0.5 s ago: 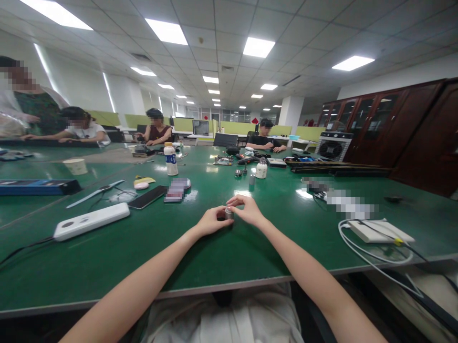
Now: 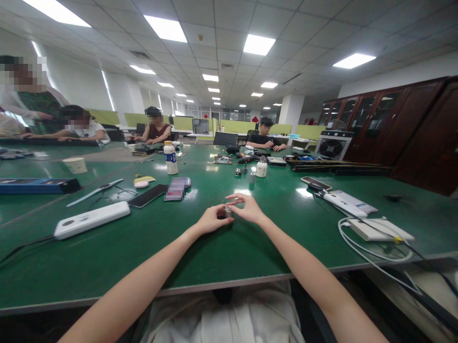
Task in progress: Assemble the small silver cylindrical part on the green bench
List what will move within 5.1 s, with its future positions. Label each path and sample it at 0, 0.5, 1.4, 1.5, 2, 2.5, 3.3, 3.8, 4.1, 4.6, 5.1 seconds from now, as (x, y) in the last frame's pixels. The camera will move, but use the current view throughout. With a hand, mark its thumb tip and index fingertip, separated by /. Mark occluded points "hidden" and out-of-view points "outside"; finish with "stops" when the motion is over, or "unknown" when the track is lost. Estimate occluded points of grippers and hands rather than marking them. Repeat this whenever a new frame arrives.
right hand: (229, 206)/(226, 198) (239, 207)/(237, 202) (228, 205)/(228, 201) (230, 200)/(231, 196) (232, 198)/(233, 194) (238, 208)/(236, 203) (231, 198)/(233, 194) (233, 201)/(234, 196) (240, 207)/(238, 201) (229, 202)/(230, 199) (227, 203)/(227, 202)

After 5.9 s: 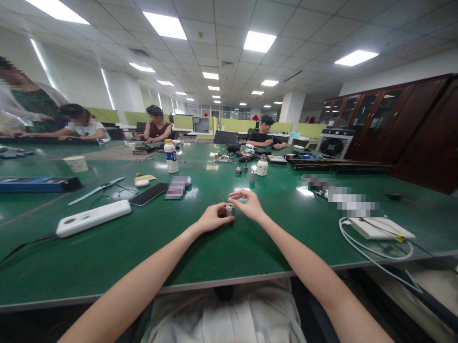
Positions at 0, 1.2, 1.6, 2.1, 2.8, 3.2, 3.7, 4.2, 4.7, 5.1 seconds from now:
right hand: (230, 201)/(230, 197) (228, 204)/(227, 202) (231, 203)/(230, 196) (240, 203)/(239, 197) (238, 206)/(235, 198) (240, 206)/(237, 199) (229, 205)/(227, 199) (229, 205)/(227, 195) (239, 203)/(237, 198) (239, 200)/(237, 196)

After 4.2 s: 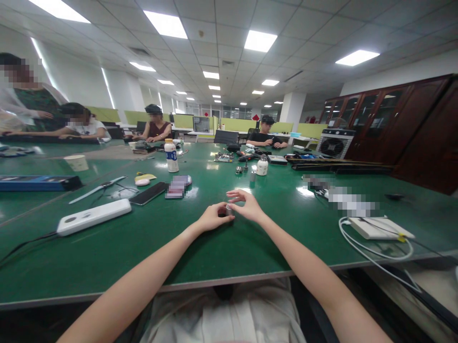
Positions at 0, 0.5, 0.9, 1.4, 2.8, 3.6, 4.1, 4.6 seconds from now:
right hand: (229, 204)/(227, 194) (238, 203)/(236, 197) (239, 200)/(237, 195) (227, 203)/(226, 199) (235, 197)/(234, 192) (236, 199)/(235, 191) (230, 204)/(227, 199) (233, 198)/(232, 191)

